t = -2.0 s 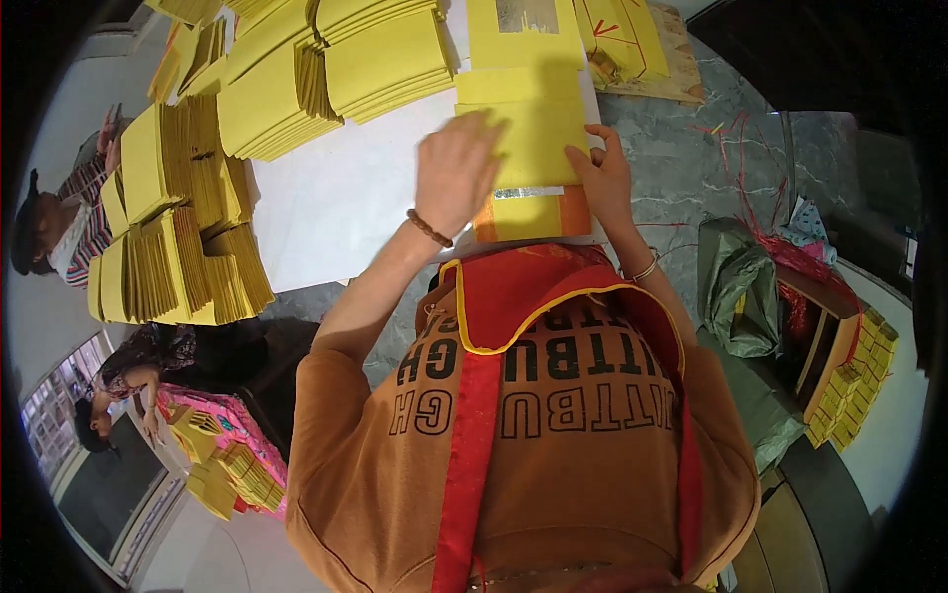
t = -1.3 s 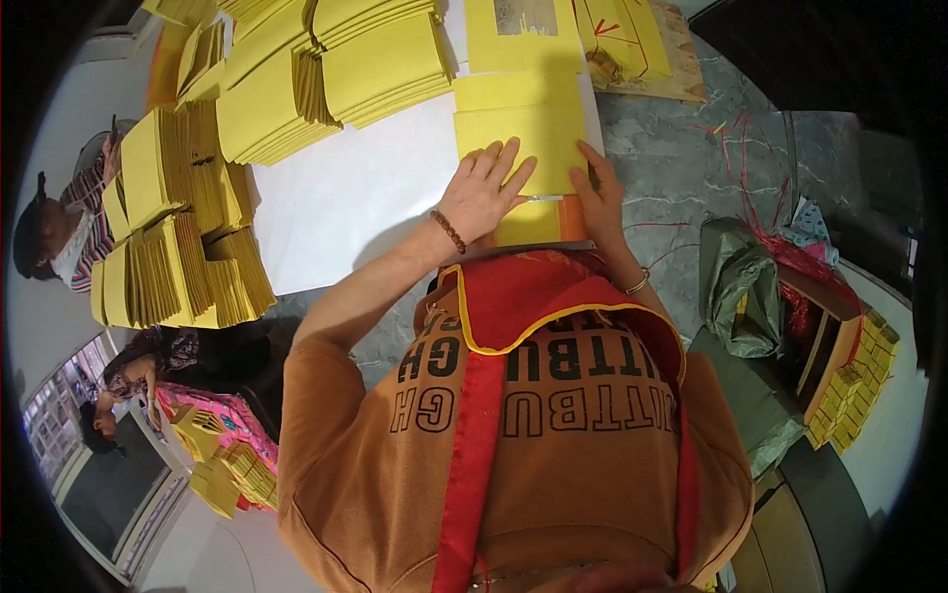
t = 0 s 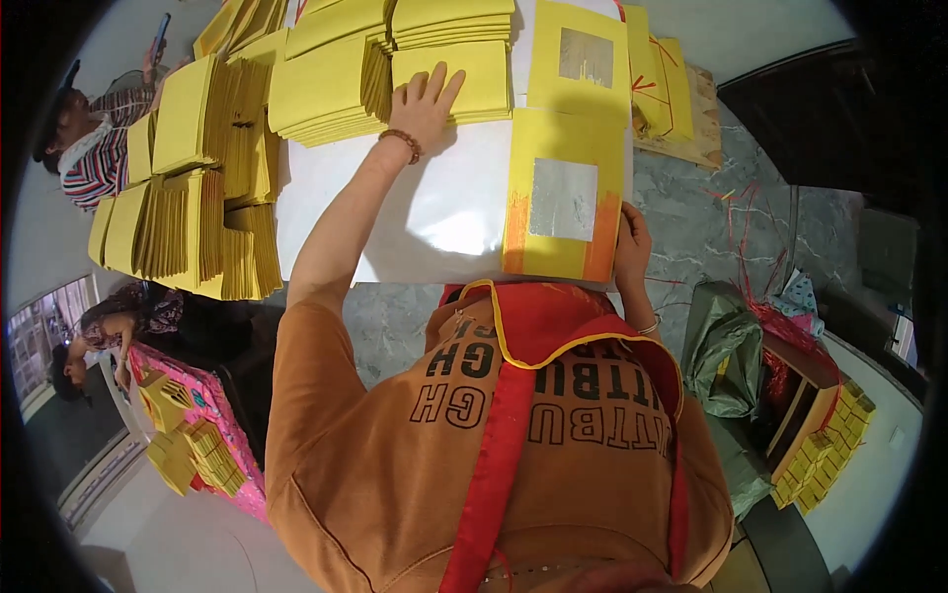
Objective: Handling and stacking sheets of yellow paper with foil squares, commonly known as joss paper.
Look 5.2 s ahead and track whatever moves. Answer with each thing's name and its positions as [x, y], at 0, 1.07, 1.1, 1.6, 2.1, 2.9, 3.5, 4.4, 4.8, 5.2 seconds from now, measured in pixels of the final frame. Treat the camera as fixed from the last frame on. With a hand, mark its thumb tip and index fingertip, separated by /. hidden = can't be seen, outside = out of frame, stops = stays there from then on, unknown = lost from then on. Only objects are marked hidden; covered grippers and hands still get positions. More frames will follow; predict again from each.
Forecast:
folded yellow joss paper bunch: [564, 196] [555, 191] [555, 191] [559, 192] [559, 188] [562, 192] [565, 215] [563, 206] stops
left hand: [440, 111]/[462, 74] [526, 262]/[555, 230] [526, 261]/[554, 231] [537, 245]/[533, 240] [533, 232]/[529, 231] [529, 244]/[532, 229] [503, 231]/[537, 227] [523, 212]/[506, 167] [556, 270]/[580, 224] [553, 257]/[577, 219]

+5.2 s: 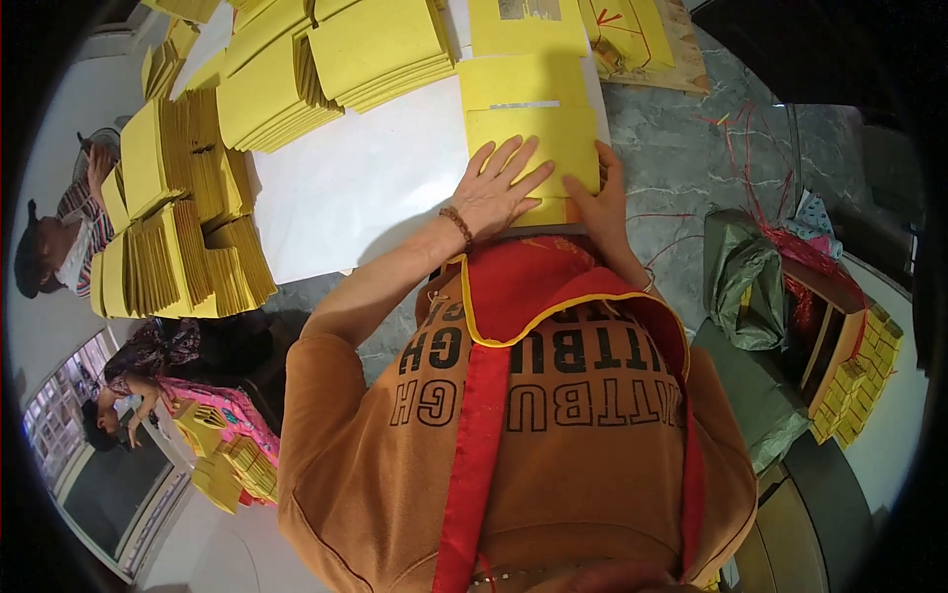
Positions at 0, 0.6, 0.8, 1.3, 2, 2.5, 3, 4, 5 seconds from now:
folded yellow joss paper bunch: [532, 153] [520, 99] [385, 30] [389, 43] [381, 42] [373, 38] stops
left hand: [533, 206]/[549, 162] [480, 128]/[512, 92] [370, 69]/[395, 27] [376, 78]/[396, 41] [406, 94]/[409, 37] [492, 164]/[481, 132] [520, 209]/[528, 173] [517, 189]/[515, 189] [490, 179]/[519, 160]
right hand: [567, 178]/[594, 144] [613, 165]/[608, 148] [605, 163]/[603, 147] [600, 166]/[598, 151] [591, 165]/[594, 148] [590, 159]/[595, 139] [588, 177]/[595, 151] [605, 156]/[586, 152] [590, 179]/[589, 158]

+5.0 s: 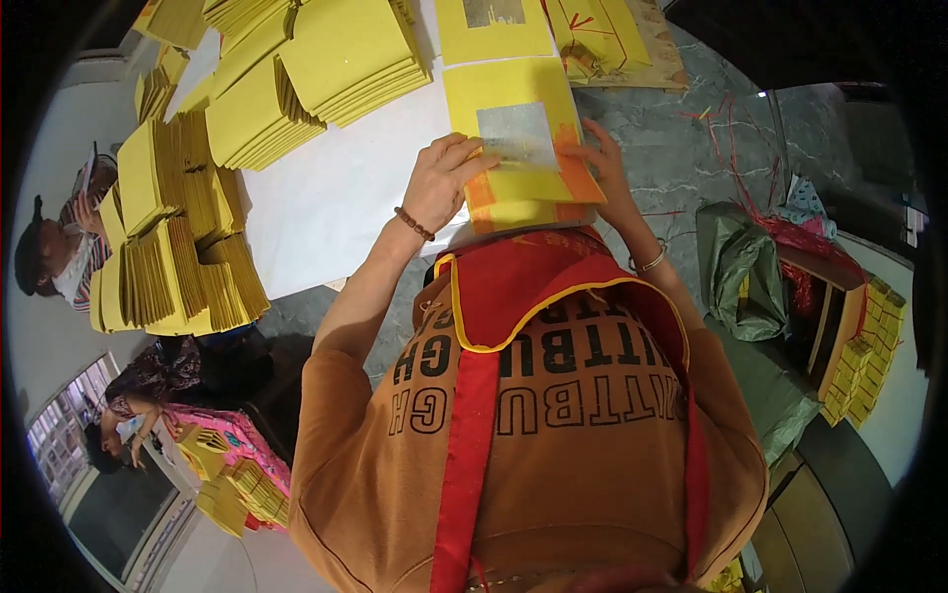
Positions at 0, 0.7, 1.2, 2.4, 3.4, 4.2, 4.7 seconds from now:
folded yellow joss paper bunch: [518, 139] [515, 138] [515, 138] [417, 141] [370, 167] [361, 167] [361, 167]
left hand: [468, 179]/[495, 159] [472, 149]/[468, 153] [509, 158]/[511, 115] [419, 175]/[419, 132] [403, 171]/[389, 147] [516, 216]/[527, 193] [508, 179]/[505, 179]
right hand: [567, 173]/[565, 151] [555, 147]/[566, 124] [553, 149]/[576, 116] [593, 147]/[585, 137] [586, 148]/[576, 140] [561, 148]/[560, 134] [567, 142]/[562, 134]

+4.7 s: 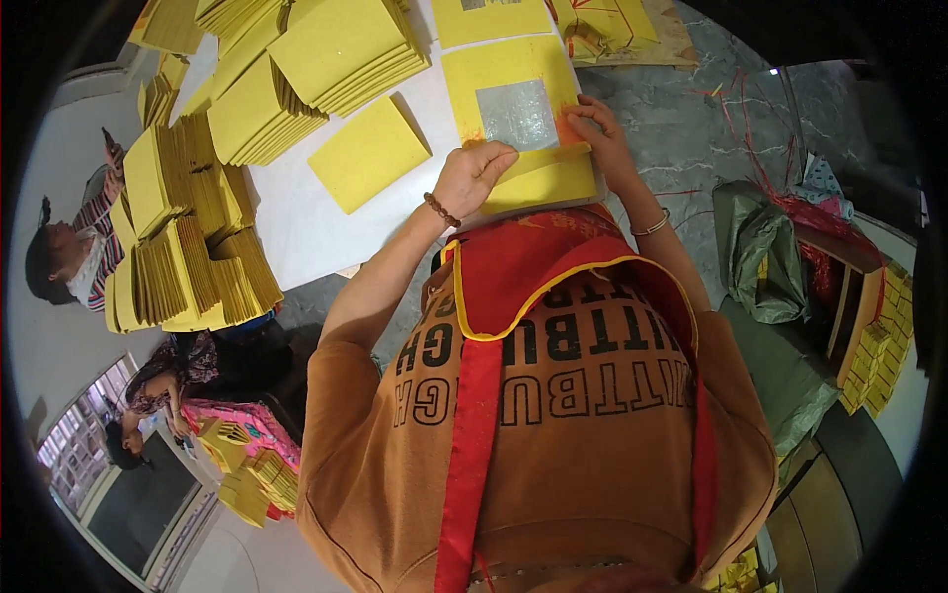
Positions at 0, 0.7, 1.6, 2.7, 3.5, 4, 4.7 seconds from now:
folded yellow joss paper bunch: [517, 116] [515, 112] [528, 123] [518, 133] [520, 131] [520, 127] [370, 152]
left hand: [513, 159]/[511, 159] [506, 152]/[504, 157] [476, 155]/[487, 139] [477, 148]/[470, 138] [540, 181]/[535, 129] [510, 164]/[525, 124] [367, 182]/[368, 145]
right hand: [573, 119]/[567, 112] [593, 110]/[570, 112] [572, 144]/[569, 127] [559, 131]/[579, 106] [556, 149]/[579, 112] [600, 121]/[592, 110] [596, 124]/[590, 115]

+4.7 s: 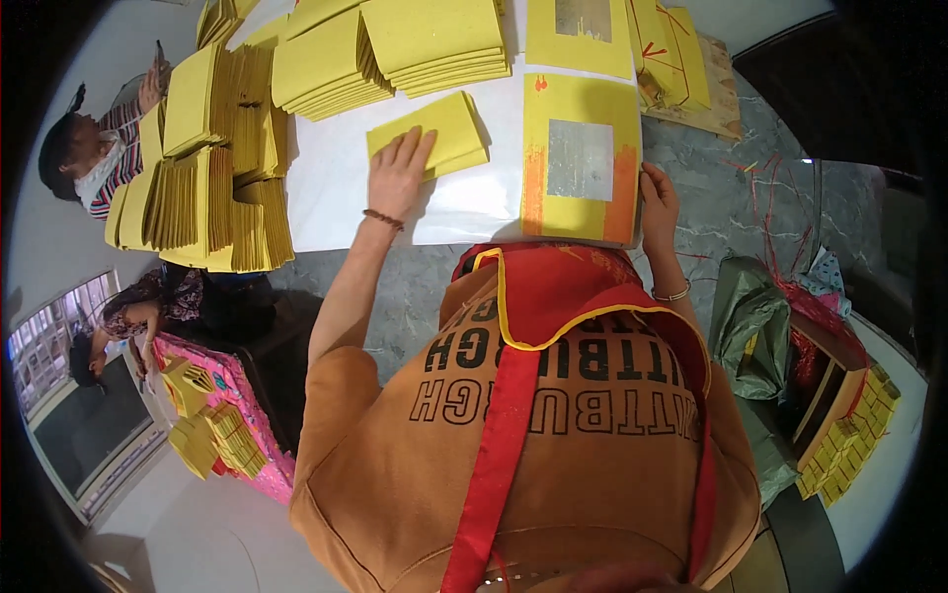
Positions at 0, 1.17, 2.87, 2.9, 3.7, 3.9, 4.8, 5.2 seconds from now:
folded yellow joss paper bunch: [581, 159] [581, 159] [575, 150] [576, 151] [575, 184] [580, 172] [572, 162] [570, 161]
left hand: [415, 168]/[429, 132] [464, 165]/[466, 142] [537, 180]/[536, 185] [539, 184]/[537, 186] [525, 212]/[537, 200] [528, 195]/[527, 190] [530, 178]/[527, 151] [566, 222]/[582, 180]
right hand: [644, 176]/[640, 166] [629, 176]/[639, 161] [619, 196]/[622, 176] [619, 195]/[623, 175] [606, 240]/[605, 219] [606, 214]/[610, 197] [606, 178]/[620, 155] [603, 182]/[619, 158]

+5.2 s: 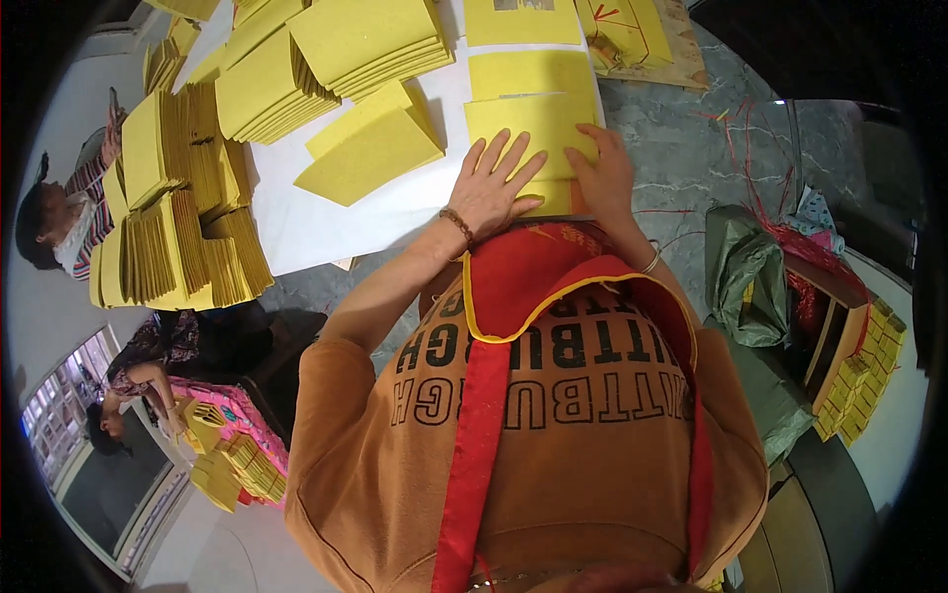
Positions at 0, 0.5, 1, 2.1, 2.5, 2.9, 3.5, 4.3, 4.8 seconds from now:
folded yellow joss paper bunch: [530, 138] [538, 138] [496, 74] [371, 132] [377, 131] stops
left hand: [536, 201]/[544, 156] [525, 179]/[547, 145] [453, 113]/[463, 76] [381, 163]/[373, 127] [384, 160]/[377, 125] [406, 174]/[388, 133] [408, 168]/[389, 126] [520, 205]/[525, 189] [510, 173]/[508, 170]
right hand: [567, 153]/[580, 126] [582, 162]/[581, 142] [548, 196]/[546, 188] [415, 194]/[396, 168] [435, 208]/[415, 172] [428, 195]/[420, 178] [520, 138]/[511, 122] [585, 139]/[584, 127] [612, 125]/[583, 124]

